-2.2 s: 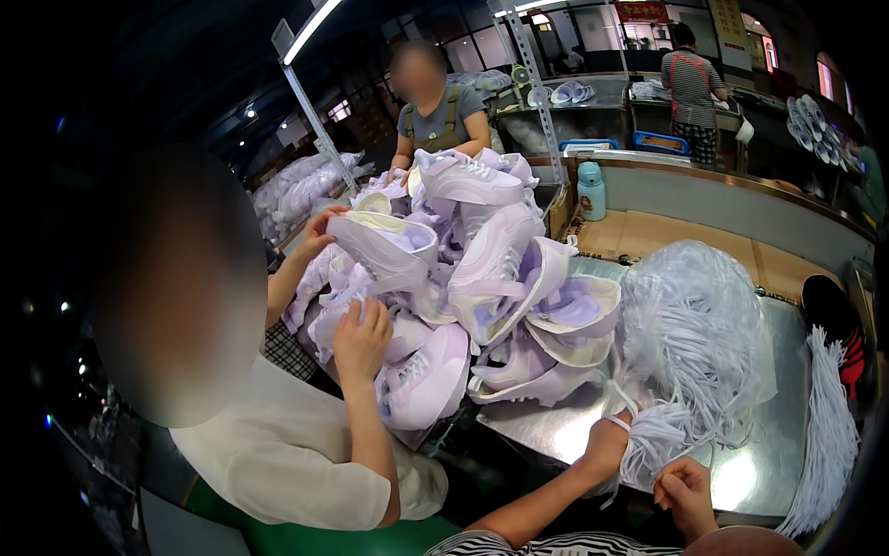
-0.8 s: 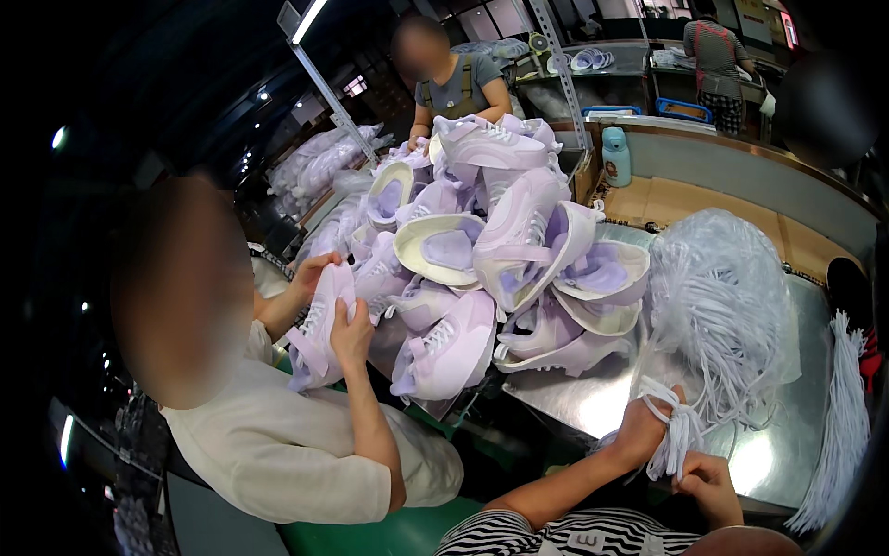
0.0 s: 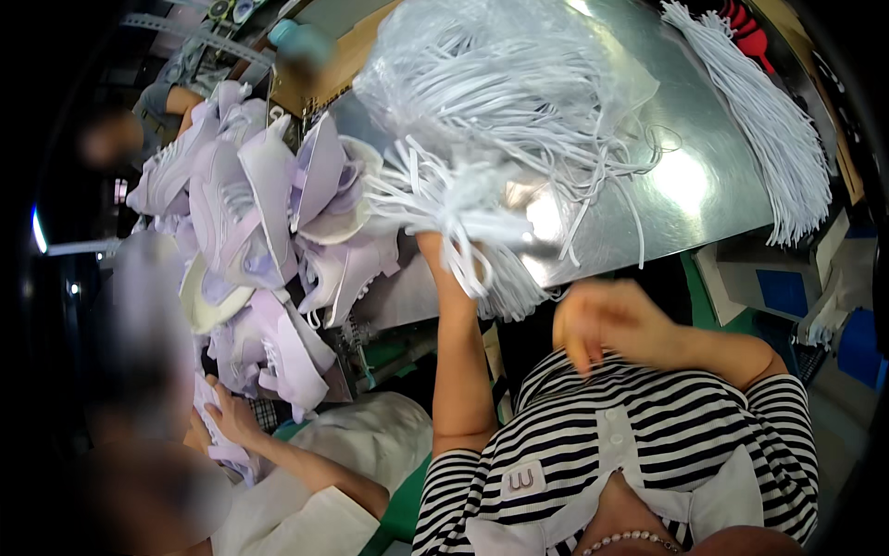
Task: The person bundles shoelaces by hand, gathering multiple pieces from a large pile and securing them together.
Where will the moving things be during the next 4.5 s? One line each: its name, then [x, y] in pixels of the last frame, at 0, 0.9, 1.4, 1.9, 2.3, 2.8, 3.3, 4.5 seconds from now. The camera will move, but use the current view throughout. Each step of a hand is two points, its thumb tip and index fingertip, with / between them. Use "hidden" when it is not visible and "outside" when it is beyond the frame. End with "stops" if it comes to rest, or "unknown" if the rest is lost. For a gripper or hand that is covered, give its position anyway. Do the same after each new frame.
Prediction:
bundle of white shoelaces: [465, 222] [484, 218] [469, 213] [469, 208] [462, 205] [475, 215] [465, 209] [467, 202]
left hand: [449, 221]/[443, 196] [491, 212]/[496, 204] [489, 221]/[484, 213] [483, 220]/[481, 211] [483, 213]/[479, 203] [495, 205]/[464, 184] [485, 201]/[458, 187] [467, 197]/[460, 180]
right hand: [568, 333]/[556, 343] [517, 326]/[500, 318] [550, 285]/[531, 272] [530, 282]/[522, 285] [533, 294]/[528, 296] [552, 287]/[548, 293] [576, 334]/[551, 327] [545, 422]/[537, 420]

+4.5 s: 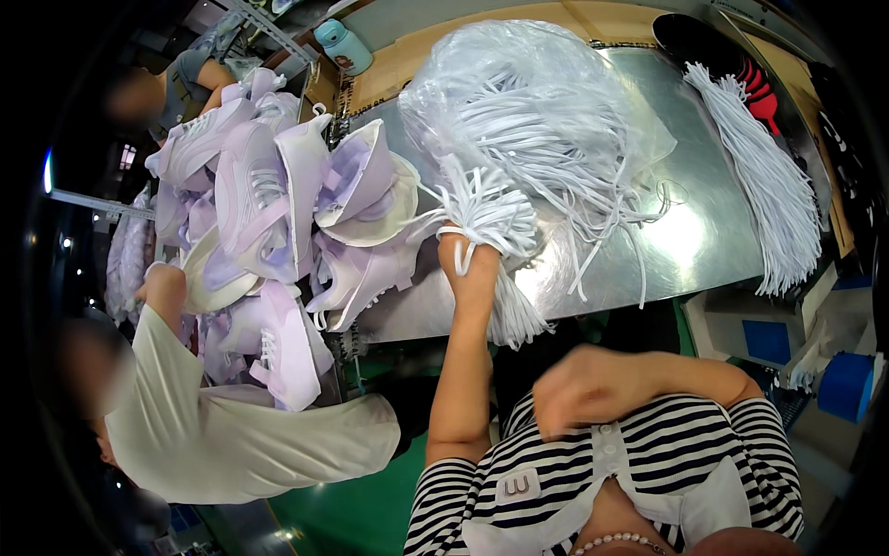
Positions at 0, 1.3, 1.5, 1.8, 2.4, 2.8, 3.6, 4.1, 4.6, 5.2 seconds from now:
bundle of white shoelaces: [489, 229] [530, 253] [520, 243] [523, 241] [529, 248] [515, 259] [529, 271] [510, 249] [521, 260] [518, 260]
left hand: [490, 225]/[485, 207] [532, 240]/[523, 228] [524, 236]/[513, 227] [521, 242]/[514, 235] [529, 246]/[519, 221] [517, 253]/[523, 240] [518, 268]/[515, 265] [506, 261]/[504, 245] [527, 249]/[520, 229] [514, 247]/[517, 241]
right hand: [556, 434]/[547, 434] [567, 246]/[559, 237] [567, 273]/[561, 258] [575, 277]/[579, 271] [584, 276]/[581, 237] [588, 234]/[580, 231] [593, 245]/[583, 241] [574, 301]/[567, 282] [534, 266]/[526, 236] [557, 259]/[554, 250]

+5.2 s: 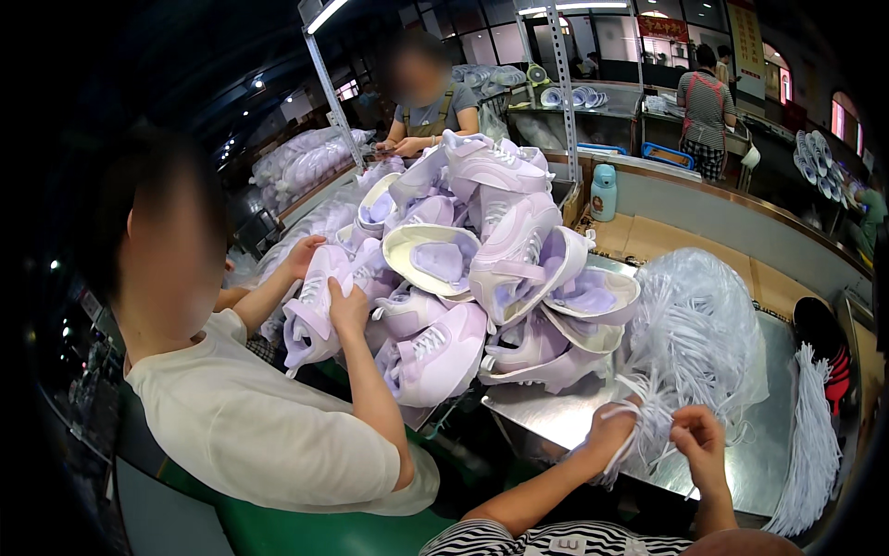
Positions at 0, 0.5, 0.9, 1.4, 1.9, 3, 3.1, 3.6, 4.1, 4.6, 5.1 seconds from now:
bundle of white shoelaces: [645, 421] [627, 409] [630, 410] [632, 407] [641, 411] [638, 407] [640, 407] [645, 409] [645, 415] [637, 416] [638, 418]
left hand: [641, 414]/[643, 412] [634, 397]/[642, 391] [631, 404]/[641, 397] [639, 425]/[649, 413] [648, 418]/[656, 411] [637, 417]/[644, 409] [638, 419]/[645, 410] stops
right hand: [677, 429]/[679, 423] [671, 419]/[670, 409] [664, 409]/[664, 402] [659, 426]/[665, 429] [672, 420]/[678, 423] [653, 444]/[656, 444] [655, 439]/[657, 440] [704, 403]/[713, 383] [703, 406]/[702, 395] [686, 420]/[687, 414] [672, 432]/[674, 422]

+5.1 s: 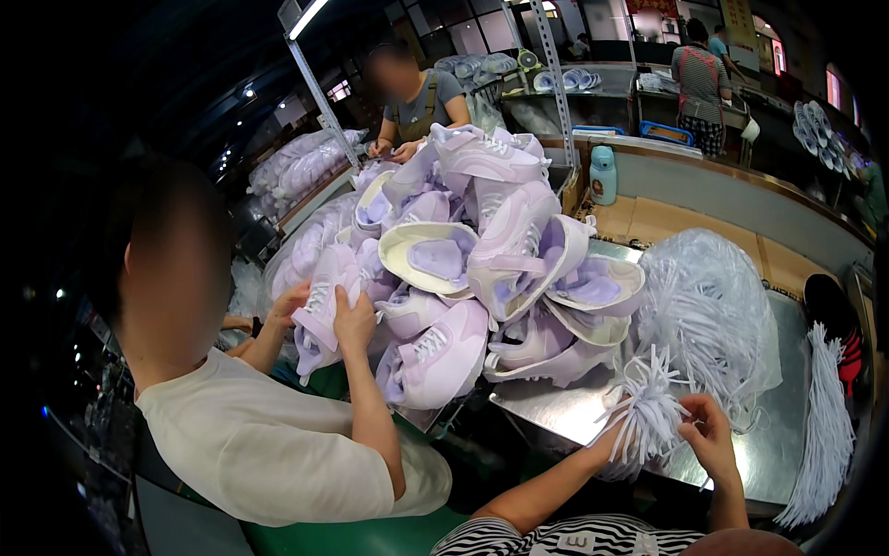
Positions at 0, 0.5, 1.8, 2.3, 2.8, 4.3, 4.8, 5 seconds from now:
bundle of white shoelaces: [645, 410] [648, 411] [627, 407] [629, 418] [642, 422] stops
left hand: [649, 416]/[656, 405] [650, 418]/[658, 404] [621, 396]/[636, 397] [633, 414]/[641, 400] [655, 401]/[668, 395] [658, 417]/[673, 409] [655, 417]/[671, 411] [647, 412]/[665, 408]
right hand: [679, 424]/[681, 414] [695, 416]/[695, 412] [668, 427]/[669, 412] [725, 399]/[729, 383] [715, 380]/[707, 377] [686, 415]/[691, 416] [691, 414]/[697, 415] [684, 426]/[691, 422]

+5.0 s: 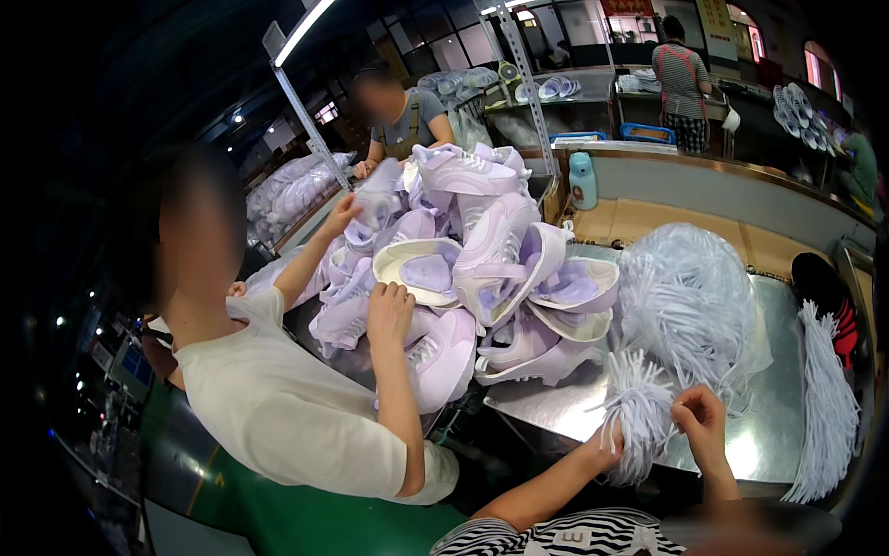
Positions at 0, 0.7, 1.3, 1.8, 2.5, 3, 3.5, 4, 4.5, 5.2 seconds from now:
bundle of white shoelaces: [638, 414] [623, 406] [629, 411] [629, 411] [651, 402] [643, 406] [643, 409] [644, 410] [607, 406] [627, 401]
thin rubber band: [757, 397] [757, 397] [757, 397] [757, 397] [757, 397] [757, 397] [757, 397] [757, 397] [754, 409] [751, 421]
left hand: [637, 403]/[656, 398] [619, 390]/[641, 390] [613, 395]/[635, 398] [606, 406]/[624, 408] [648, 400]/[655, 386] [639, 405]/[646, 392] [638, 408]/[645, 401] [643, 413]/[650, 412] [614, 393]/[624, 401] [646, 375]/[641, 386]
right hand: [671, 412]/[678, 407] [654, 417]/[664, 386] [665, 413]/[674, 383] [677, 420]/[680, 410] [681, 402]/[695, 361] [672, 422]/[679, 407] [679, 418]/[686, 401] [668, 422]/[666, 417] [712, 413]/[718, 389] [790, 394]/[786, 395]

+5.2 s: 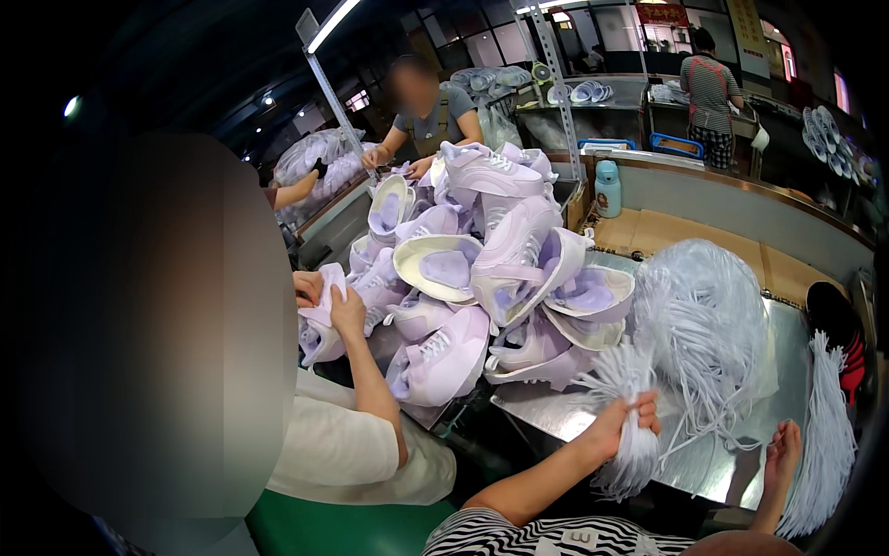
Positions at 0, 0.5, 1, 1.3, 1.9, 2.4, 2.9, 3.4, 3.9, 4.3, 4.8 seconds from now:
bundle of white shoelaces: [629, 414] [641, 429] [646, 489] [644, 480] [643, 504] [643, 504] [648, 481] [653, 478] [656, 479] [662, 464] [680, 465]
thin rubber band: [750, 448] [721, 435] [694, 454] [706, 457] [686, 473] [675, 473] [683, 449] hidden hidden hidden hidden
left hand: [651, 390]/[645, 400] [668, 410]/[659, 418] [682, 483]/[672, 486] [676, 462]/[667, 468] [676, 501]/[666, 503] [660, 514]/[652, 512] [654, 497]/[658, 490] [678, 457]/[690, 444] [684, 463]/[687, 457] [673, 458]/[685, 417] [680, 475]/[704, 418]
right hand: [791, 424]/[788, 424] [730, 458]/[755, 397] [676, 471]/[659, 450] [684, 486]/[660, 448] [667, 490]/[646, 472] [663, 502]/[640, 477] [679, 473]/[674, 457] [697, 464]/[692, 447] [694, 470]/[686, 456] [702, 464]/[699, 443] [698, 472]/[696, 443]

